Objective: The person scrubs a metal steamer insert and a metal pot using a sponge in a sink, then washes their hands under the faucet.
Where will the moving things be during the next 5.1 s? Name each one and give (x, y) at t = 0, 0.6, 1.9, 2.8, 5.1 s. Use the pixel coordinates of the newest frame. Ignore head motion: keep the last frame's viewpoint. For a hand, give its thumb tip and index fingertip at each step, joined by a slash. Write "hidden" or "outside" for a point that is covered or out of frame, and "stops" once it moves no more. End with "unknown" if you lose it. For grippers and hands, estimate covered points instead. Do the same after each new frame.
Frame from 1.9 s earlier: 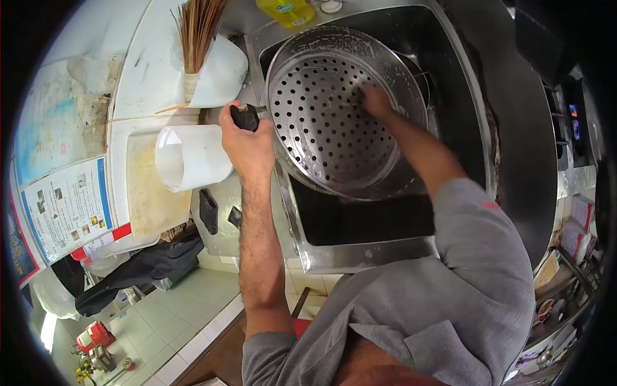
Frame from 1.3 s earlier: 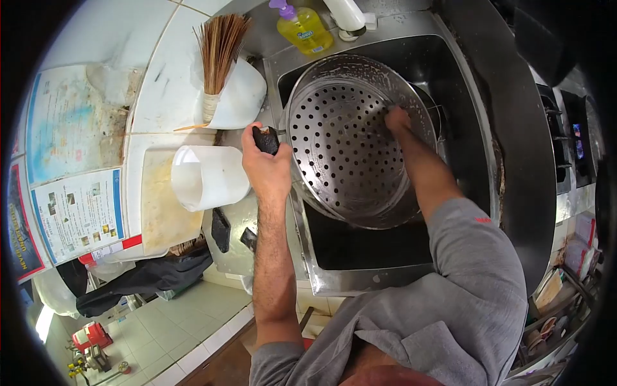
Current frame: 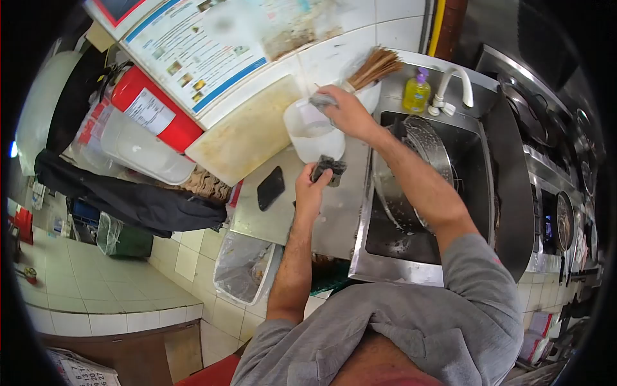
perforated metal steamer insert: (413, 174) (413, 174) (430, 172) stops
gray-green sponge cloth: (322, 100) hidden (397, 183) (393, 183) (387, 193)
dark scouring pad: (329, 169) (293, 198) hidden hidden hidden
left hand: (334, 173)/(328, 165) (291, 200)/(283, 195) (415, 132)/(402, 126) (409, 135)/(400, 123) (406, 134)/(400, 119)
right hand: (333, 110)/(325, 94) (312, 134)/(306, 132) (402, 188)/(396, 179) (397, 189)/(389, 181) (389, 207)/(385, 201)

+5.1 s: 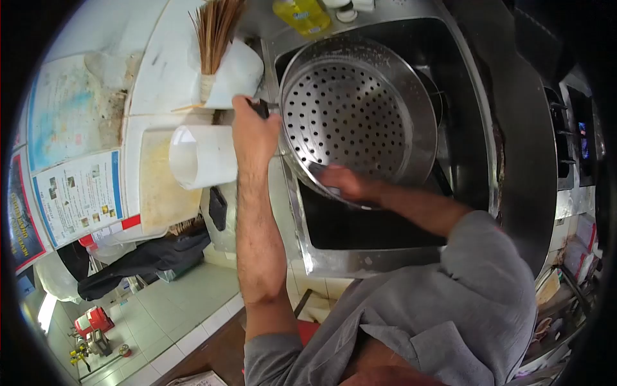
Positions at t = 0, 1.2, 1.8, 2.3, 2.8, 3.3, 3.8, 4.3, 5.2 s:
gray-green sponge cloth: (317, 171) (385, 150) (379, 98) (332, 73) (291, 98) (364, 79) (297, 140) (315, 86) (330, 77)
right hand: (327, 186)/(316, 184) (393, 152)/(380, 148) (378, 101)/(375, 93) (338, 74)/(329, 68) (299, 104)/(290, 92) (366, 79)/(363, 73) (300, 163)/(290, 153) (324, 90)/(317, 81) (333, 80)/(328, 74)

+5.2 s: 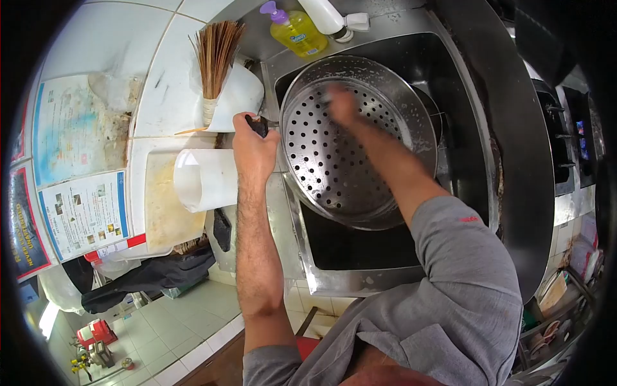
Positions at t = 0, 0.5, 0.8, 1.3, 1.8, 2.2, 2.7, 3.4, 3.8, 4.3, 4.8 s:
gray-green sponge cloth: (329, 98) (293, 114) (380, 134) (354, 106) (306, 103) (300, 140) (321, 197) (317, 184) (310, 133) (361, 95) (361, 202)
right hand: (332, 101)/(327, 96) (303, 120)/(294, 109) (376, 137)/(372, 130) (355, 109)/(355, 109) (315, 111)/(310, 99) (312, 151)/(307, 147) (326, 208)/(315, 199) (329, 190)/(317, 185) (319, 138)/(311, 129) (360, 96)/(360, 90) (371, 203)/(356, 201)

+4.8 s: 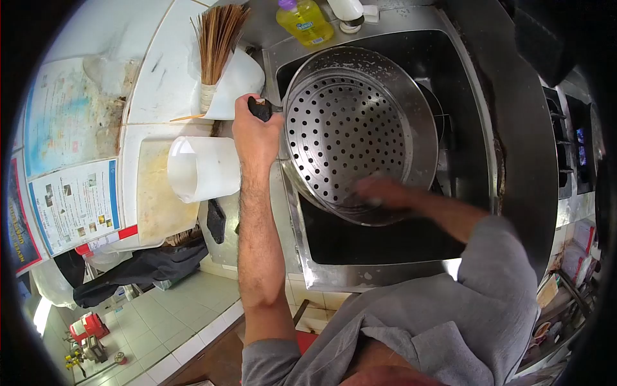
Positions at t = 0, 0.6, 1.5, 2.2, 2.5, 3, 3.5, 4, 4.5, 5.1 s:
gray-green sponge cloth: (361, 196) (410, 133) (305, 164) (360, 169) (387, 178) (236, 228) (240, 227) stops
dark scouring pad: hidden hidden hidden hidden (366, 172) (230, 236) hidden hidden hidden hidden
white plastic faucet: (348, 12) (348, 12) (348, 12) (348, 12) (348, 12) (348, 12) (348, 12) outside stops
left hand: (276, 116)/(258, 102) (275, 112)/(257, 100) (278, 109)/(259, 96) (274, 109)/(255, 95) (269, 115)/(238, 100) (240, 234)/(233, 220) (250, 223)/(234, 207) (366, 135)/(358, 105) (381, 36)/(374, 31) (392, 72)/(385, 81)
right hand: (371, 198)/(356, 194) (394, 144)/(393, 134) (312, 173)/(306, 165) (369, 174)/(356, 162) (382, 167)/(376, 149) (237, 246)/(230, 216) (376, 72)/(378, 67) (358, 3)/(364, 12) (357, 19)/(365, 6) (369, 62)/(355, 63)

